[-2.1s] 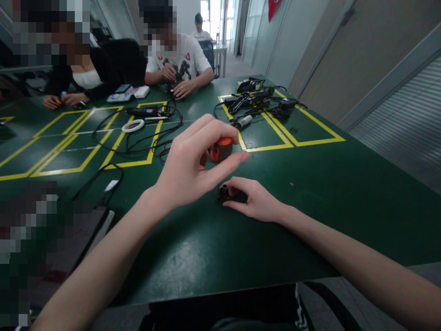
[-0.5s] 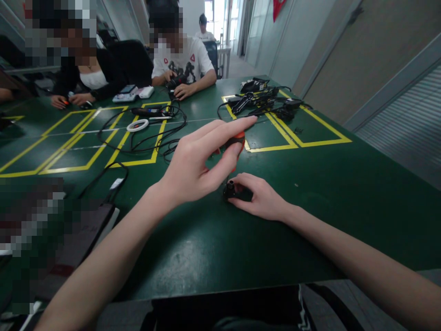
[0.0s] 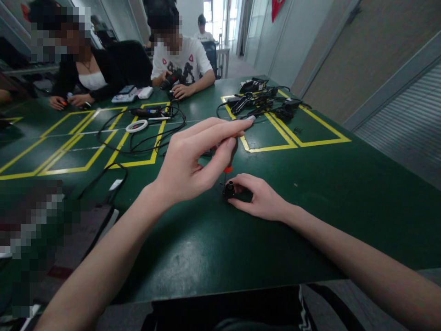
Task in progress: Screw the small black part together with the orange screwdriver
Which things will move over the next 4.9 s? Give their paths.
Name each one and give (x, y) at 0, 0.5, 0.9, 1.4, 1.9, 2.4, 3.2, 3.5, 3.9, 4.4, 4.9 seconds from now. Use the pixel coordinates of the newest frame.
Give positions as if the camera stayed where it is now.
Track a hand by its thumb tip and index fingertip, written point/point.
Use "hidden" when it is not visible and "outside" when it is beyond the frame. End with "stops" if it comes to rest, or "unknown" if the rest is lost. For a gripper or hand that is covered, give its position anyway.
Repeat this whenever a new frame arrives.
orange and black screwdriver: (228, 164) (229, 156) (217, 154) (224, 159) (226, 160) (221, 156) (227, 157) (221, 154) (225, 156) stops
left hand: (235, 142)/(254, 132) (239, 137)/(255, 130) (237, 120)/(231, 139) (244, 127)/(238, 143) (242, 130)/(238, 147) (227, 111)/(243, 148) (236, 124)/(235, 141) (233, 122)/(240, 130) (240, 136)/(233, 135) (240, 133)/(231, 136) (244, 134)/(233, 135)

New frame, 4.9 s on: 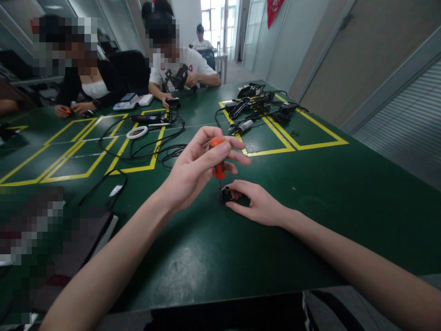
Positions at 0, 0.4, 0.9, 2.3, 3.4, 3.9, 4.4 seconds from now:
orange and black screwdriver: (218, 165) (224, 165) (227, 166) (221, 163) (226, 167) (228, 164) (221, 163)
left hand: (235, 143)/(227, 143) (236, 142)/(232, 146) (235, 141)/(237, 152) (225, 135)/(237, 147) (242, 151)/(232, 152) (234, 142)/(237, 150) (221, 129)/(239, 153)
right hand: (226, 204)/(223, 195) (226, 203)/(223, 196) (226, 203)/(224, 196) (224, 205)/(216, 190) (228, 203)/(224, 194) stops

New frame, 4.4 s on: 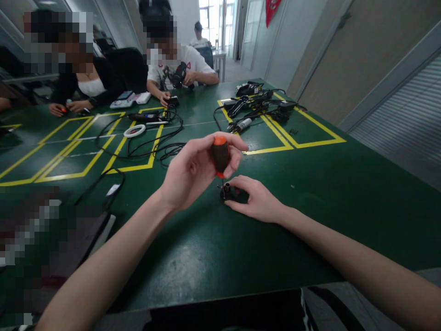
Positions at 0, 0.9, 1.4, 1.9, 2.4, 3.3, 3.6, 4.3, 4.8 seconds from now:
orange and black screwdriver: (220, 160) (225, 161) (226, 162) (224, 160) (225, 163) (221, 159) (241, 158) (231, 163) (229, 163)
left hand: (220, 125)/(239, 150) (231, 133)/(236, 151) (233, 130)/(239, 154) (225, 129)/(243, 151) (243, 148)/(241, 143) (259, 170)/(233, 167) (248, 179)/(248, 169) (215, 178)/(217, 180) (221, 205)/(219, 194)
right hand: (227, 201)/(223, 193) (226, 202)/(224, 193) (227, 201)/(223, 193) (227, 201)/(223, 193) (232, 199)/(219, 179) (240, 184)/(233, 180) (254, 158)/(257, 113) (208, 125)/(197, 123) (214, 143)/(200, 143)

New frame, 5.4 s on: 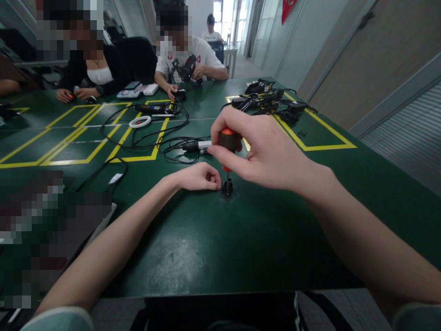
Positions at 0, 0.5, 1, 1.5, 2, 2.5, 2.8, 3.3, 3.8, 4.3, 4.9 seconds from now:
orange and black screwdriver: (229, 151) (228, 153) (242, 151) (241, 153) (244, 150) (243, 148) (237, 152) stops
left hand: (220, 188)/(218, 190) (218, 170)/(223, 171) (231, 180)/(230, 185) (228, 182)/(230, 185) (234, 179)/(227, 188) (235, 179)/(226, 187) (234, 179)/(227, 188) (227, 182)/(229, 187) stops
right hand: (210, 149)/(213, 146) (218, 137)/(200, 121) (241, 98)/(248, 135) (233, 98)/(246, 135) (223, 120)/(238, 137) (225, 105)/(238, 137) (218, 110)/(237, 141) (222, 115)/(234, 139) (222, 112)/(238, 134) (219, 114)/(235, 136) (223, 114)/(236, 140)

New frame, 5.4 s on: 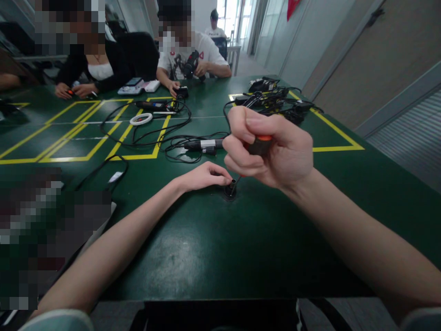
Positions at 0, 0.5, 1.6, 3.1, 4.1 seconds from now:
orange and black screwdriver: (254, 151) (251, 154) (246, 153) (240, 151) (246, 146)
right hand: (232, 111)/(252, 141) (231, 111)/(245, 144) (231, 115)/(244, 143) (231, 102)/(231, 150) (231, 92)/(234, 140)

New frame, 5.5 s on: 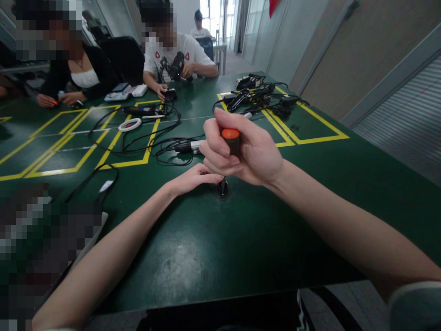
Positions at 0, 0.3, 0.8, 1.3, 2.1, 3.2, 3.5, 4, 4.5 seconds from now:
right hand: (213, 82)/(227, 152) (204, 119)/(225, 144) (203, 99)/(226, 156) (222, 65)/(227, 155) (226, 68)/(229, 154) (205, 92)/(216, 148) (212, 84)/(222, 147) (225, 78)/(230, 149) (206, 99)/(222, 156)

